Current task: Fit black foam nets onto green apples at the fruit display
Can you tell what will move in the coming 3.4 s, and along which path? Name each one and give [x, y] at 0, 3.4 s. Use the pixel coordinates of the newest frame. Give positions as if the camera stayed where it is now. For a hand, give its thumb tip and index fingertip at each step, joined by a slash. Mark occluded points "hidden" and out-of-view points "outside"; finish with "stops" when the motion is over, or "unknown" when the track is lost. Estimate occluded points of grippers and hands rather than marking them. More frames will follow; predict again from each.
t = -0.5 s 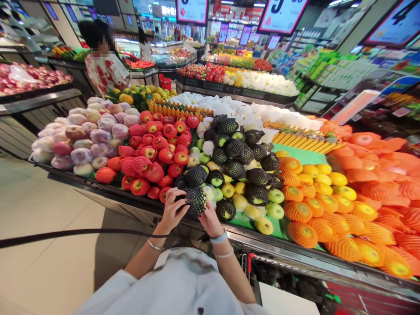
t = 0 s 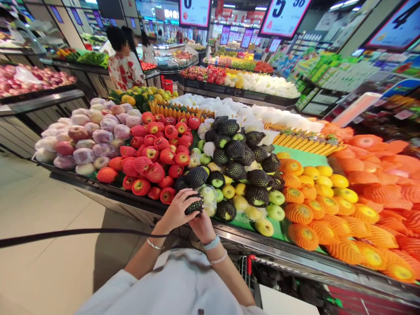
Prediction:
green apple in black foam net: [194, 206] [202, 212]
left hand: [196, 210]/[200, 199] [196, 201]/[200, 200]

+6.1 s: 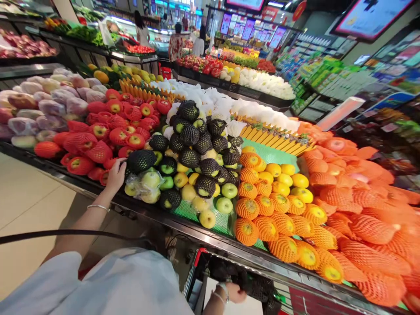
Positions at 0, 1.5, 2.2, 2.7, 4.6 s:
black foam net: hidden [131, 206] [139, 213] [148, 217] [142, 216]
left hand: [125, 163]/[127, 159] [124, 202]/[127, 190] [119, 196]/[132, 190] [143, 200]/[139, 209] [136, 203]/[140, 207]
right hand: [237, 259]/[241, 253] [144, 211]/[145, 205] [147, 221]/[147, 214] [140, 229]/[166, 209] unknown

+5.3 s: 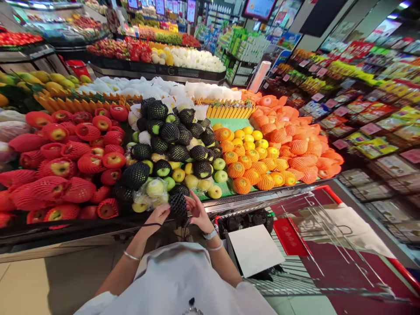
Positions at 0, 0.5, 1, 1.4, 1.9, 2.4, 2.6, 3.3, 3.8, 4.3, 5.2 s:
black foam net: [178, 207] [174, 205] [169, 202] [166, 200] [161, 203] [153, 204] [150, 207] [155, 213] [158, 210] [155, 217] [149, 206]
green apple: [219, 164] [221, 163] [227, 160] [190, 191] [170, 201] [157, 204] [156, 207] [159, 213] [158, 211] [155, 218] [149, 206]
right hand: [190, 222]/[188, 192] [219, 167]/[221, 158] [222, 162]/[230, 156] [200, 189]/[195, 185] [171, 205]/[171, 193] [167, 201]/[162, 195] [166, 203]/[162, 196] [164, 209]/[163, 199] [155, 221]/[162, 197] [158, 226]/[156, 205] [147, 218]/[160, 189]

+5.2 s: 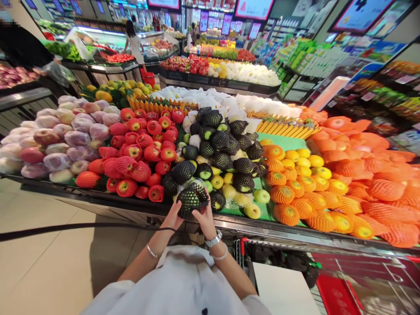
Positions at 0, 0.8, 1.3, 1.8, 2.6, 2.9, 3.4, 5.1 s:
black foam net: [192, 200] [208, 204] [200, 212] [205, 213] [193, 211] [195, 202] [202, 206] [199, 208]
green apple: [193, 200] [208, 204] [200, 212] [205, 213] [193, 211] [195, 202] [202, 206] [199, 208]
left hand: [180, 200]/[185, 193] [193, 208]/[196, 196] [203, 207]/[205, 199] [202, 206]/[205, 204] unknown
right hand: [192, 211]/[204, 188] [218, 196]/[211, 195] [201, 203]/[195, 205] [209, 203]/[203, 201] [190, 210]/[187, 197] [197, 203]/[200, 189] [209, 198]/[203, 191] [205, 197]/[203, 191]

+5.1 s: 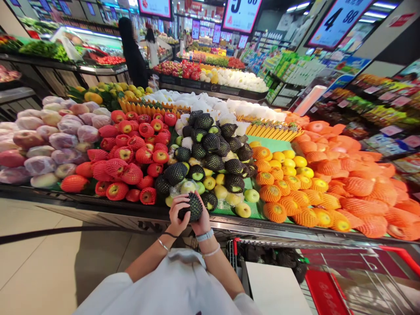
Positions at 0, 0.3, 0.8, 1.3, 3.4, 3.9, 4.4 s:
black foam net: [191, 208] [191, 208] [179, 197] [195, 202] hidden hidden hidden
green apple: [192, 208] [191, 208] [180, 198] [196, 202] hidden hidden hidden
left hand: [188, 210]/[189, 206] [188, 209]/[191, 201] [170, 191]/[176, 189] [188, 192]/[194, 192] [193, 202]/[195, 199] [194, 200]/[198, 200] [188, 198]/[194, 198]
right hand: [198, 198]/[196, 192] [200, 198]/[193, 194] [195, 201]/[193, 192] [192, 216]/[204, 189] unknown

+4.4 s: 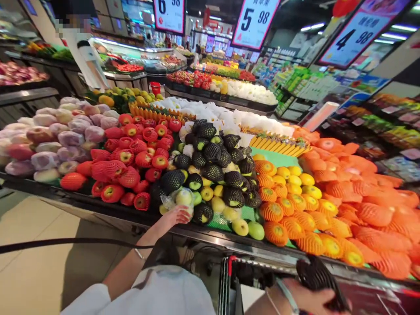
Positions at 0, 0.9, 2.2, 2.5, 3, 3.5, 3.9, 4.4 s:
black foam net: hidden [183, 201] [183, 209] [181, 210] [186, 209] [185, 209] [182, 206] [181, 213]
left hand: [181, 209]/[188, 209] [175, 209]/[176, 200] [173, 211]/[176, 205] [171, 208]/[171, 205] [175, 210]/[177, 207] [178, 217]/[177, 205] [174, 211]/[174, 205] [179, 223]/[178, 208]

